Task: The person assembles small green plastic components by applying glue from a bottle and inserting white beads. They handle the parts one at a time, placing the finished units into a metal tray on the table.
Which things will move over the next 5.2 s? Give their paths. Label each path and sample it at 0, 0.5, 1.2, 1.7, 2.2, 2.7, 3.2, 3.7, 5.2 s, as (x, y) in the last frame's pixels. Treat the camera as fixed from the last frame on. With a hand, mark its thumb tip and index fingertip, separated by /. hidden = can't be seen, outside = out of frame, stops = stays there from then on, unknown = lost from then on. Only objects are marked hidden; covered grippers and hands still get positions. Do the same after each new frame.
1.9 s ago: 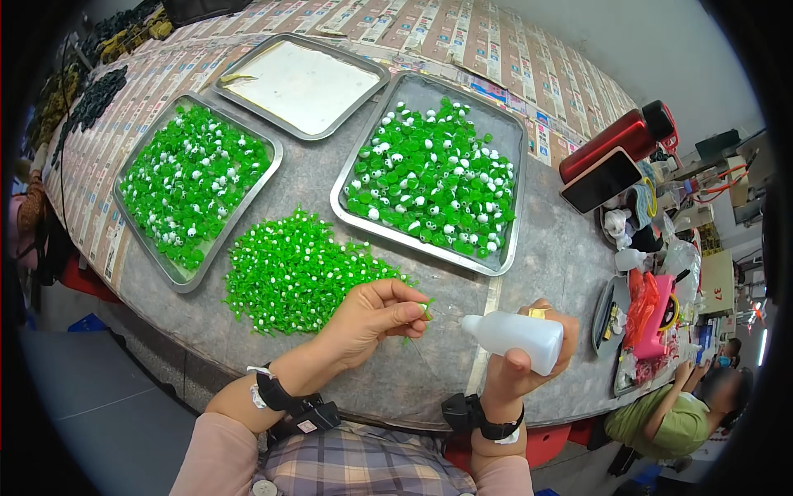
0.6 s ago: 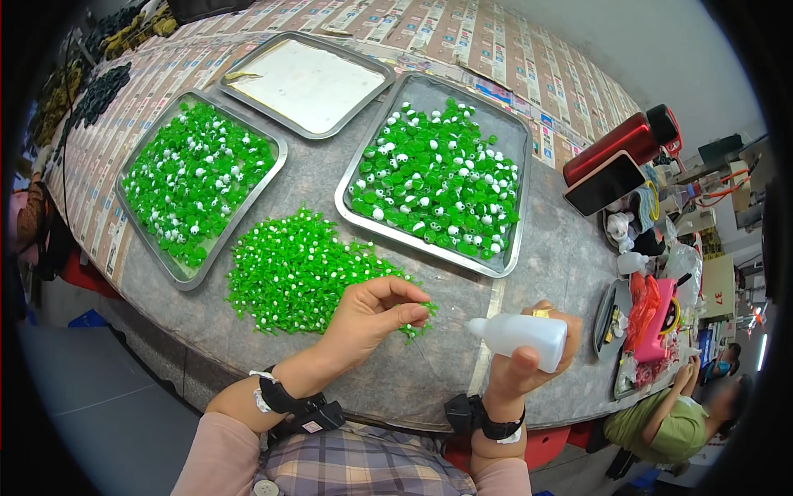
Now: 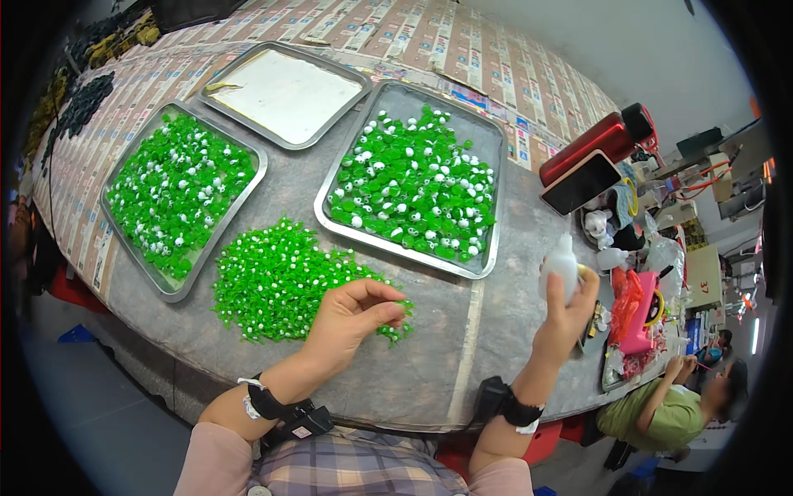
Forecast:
translucent white glue bottle: (560, 269) (552, 289) stops
small green plastic piece: (406, 305) (406, 305) (412, 316) (407, 307) (410, 306) (410, 317) (416, 320) (415, 326) hidden
left hand: (397, 308)/(400, 299) (395, 303)/(399, 297) (405, 313)/(413, 304) (394, 302)/(402, 296) (397, 304)/(404, 298) (406, 320)/(407, 312) (408, 325)/(407, 317) (410, 332)/(407, 323) (330, 262)/(341, 247)
right hand: (559, 278)/(573, 268) (556, 271)/(576, 257) (425, 325)/(432, 294) (424, 318)/(427, 297) (430, 320)/(432, 299) (426, 321)/(425, 301) (431, 320)/(431, 305) (430, 325)/(432, 314) (422, 324)/(429, 319)

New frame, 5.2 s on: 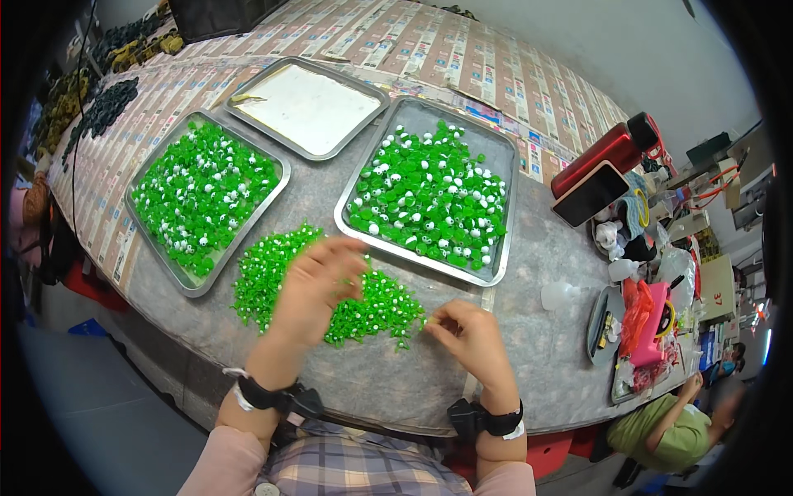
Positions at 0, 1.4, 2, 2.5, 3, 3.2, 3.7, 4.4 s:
translucent white glue bottle: (559, 295) (521, 325) (492, 327) (511, 328) (500, 329) (533, 321) (563, 284) (558, 282)
small green plastic piece: (423, 322) (415, 305) stops
left hand: (345, 262)/(356, 249) (404, 303)/(405, 299) (406, 304)/(411, 304) (406, 304)/(410, 304) (406, 305)/(410, 297) (405, 304)/(409, 295) (403, 299)/(406, 292) (406, 306)/(411, 299)
right hand: (431, 327)/(438, 323) (514, 350)/(546, 310) (474, 346)/(515, 312) (503, 344)/(529, 315) (487, 346)/(516, 312) (539, 324)/(548, 306) (568, 280)/(583, 275) (463, 296)/(470, 265)

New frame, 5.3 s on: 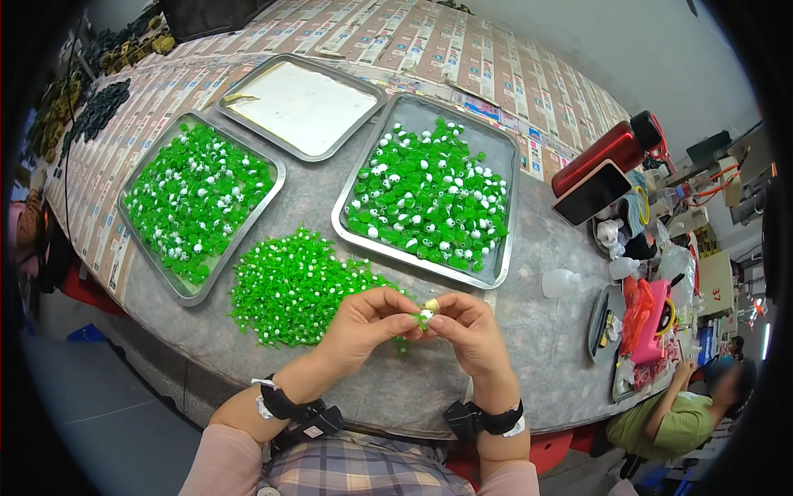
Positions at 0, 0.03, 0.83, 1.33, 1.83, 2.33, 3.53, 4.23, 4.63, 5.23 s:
translucent white glue bottle: (560, 284) (560, 284) (560, 284) (560, 284) (560, 284) (560, 284) (553, 321) (505, 340) stops
small green plastic piece: (419, 320) (419, 319) (421, 323) (400, 293) hidden hidden hidden hidden hidden hidden
white bead with green base: (426, 315) (426, 314) (430, 321) (408, 291) hidden hidden hidden hidden hidden hidden
left hand: (409, 317)/(413, 309) (408, 314)/(412, 307) (413, 326)/(411, 317) (379, 289)/(378, 287) (311, 249)/(329, 237) (419, 342)/(438, 329) (409, 314)/(416, 310) (413, 317)/(416, 315) stops
right hand: (433, 321)/(430, 305) (433, 320)/(431, 303) (436, 325)/(432, 302) (436, 311)/(433, 298) (428, 324)/(437, 319) (438, 339)/(437, 334) (560, 343)/(567, 305) (493, 357)/(523, 325) (508, 354)/(530, 324) (504, 353)/(523, 326)

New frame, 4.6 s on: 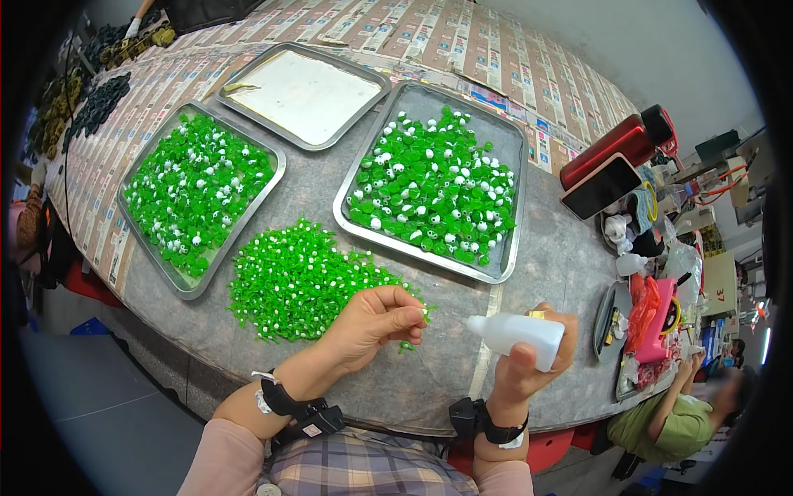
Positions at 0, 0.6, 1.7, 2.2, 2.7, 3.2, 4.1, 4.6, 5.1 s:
translucent white glue bottle: (519, 336) (514, 339) (567, 284) stops
white bead with green base: hidden hidden (485, 258) (435, 319) (441, 312) (437, 314) (431, 309) hidden hidden
left hand: (416, 312)/(417, 311) (417, 316)/(420, 305) (409, 304)/(410, 295) (415, 320)/(419, 313) (413, 307)/(418, 303) (418, 317)/(420, 311) (414, 311)/(409, 310) (313, 271)/(326, 265) (434, 351)/(433, 340)
right hand: (515, 354)/(539, 322) (511, 353)/(531, 324) (493, 266)/(499, 257) (445, 321)/(447, 304) (445, 320)/(450, 301) (443, 320)/(443, 300) (440, 311)/(432, 297) (410, 325)/(415, 315) (470, 309)/(473, 301)

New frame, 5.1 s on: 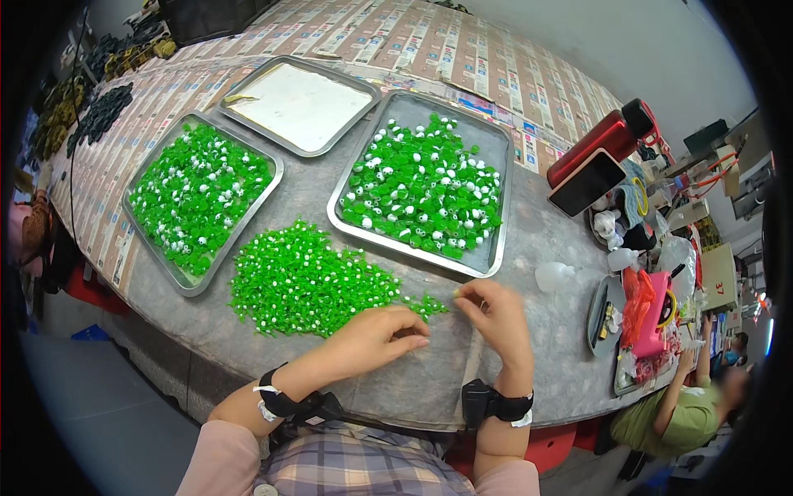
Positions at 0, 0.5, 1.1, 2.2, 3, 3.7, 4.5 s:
translucent white glue bottle: (554, 277) (554, 277) (554, 277) (498, 326) (507, 324) (531, 316) (552, 274)
small green plastic piece: hidden (433, 315) (413, 303) (412, 306) (413, 305) (411, 300) (408, 294)
left hand: (425, 342)/(424, 333) (422, 315)/(433, 313) (401, 297)/(410, 298) (403, 304)/(406, 302) (404, 303)/(406, 303) (401, 304)/(404, 296) (397, 297)/(399, 291)
right hand: (460, 304)/(463, 296) (443, 323)/(449, 312) (577, 276)/(594, 269) (482, 347)/(516, 310) (502, 337)/(523, 308) (536, 316)/(555, 294) (489, 255)/(492, 243)

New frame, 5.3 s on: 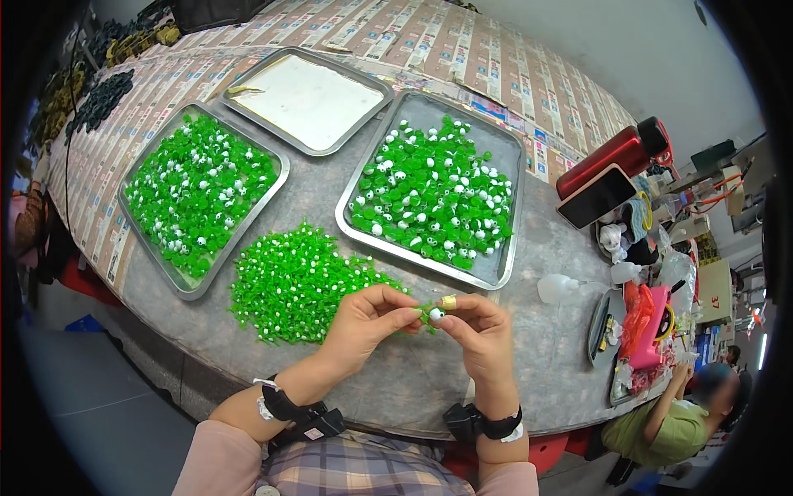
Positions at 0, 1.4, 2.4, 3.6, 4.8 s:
translucent white glue bottle: (556, 289) (556, 289) (558, 289) (501, 343) (542, 341)
left hand: (412, 312)/(415, 307) (231, 219)/(251, 205) (412, 319)/(422, 311) (415, 322)/(417, 318) (414, 324)/(415, 315)
right hand: (443, 321)/(445, 302) (456, 318)/(461, 306) (553, 292)/(573, 281) (483, 365)/(518, 324) (542, 341)/(563, 316)

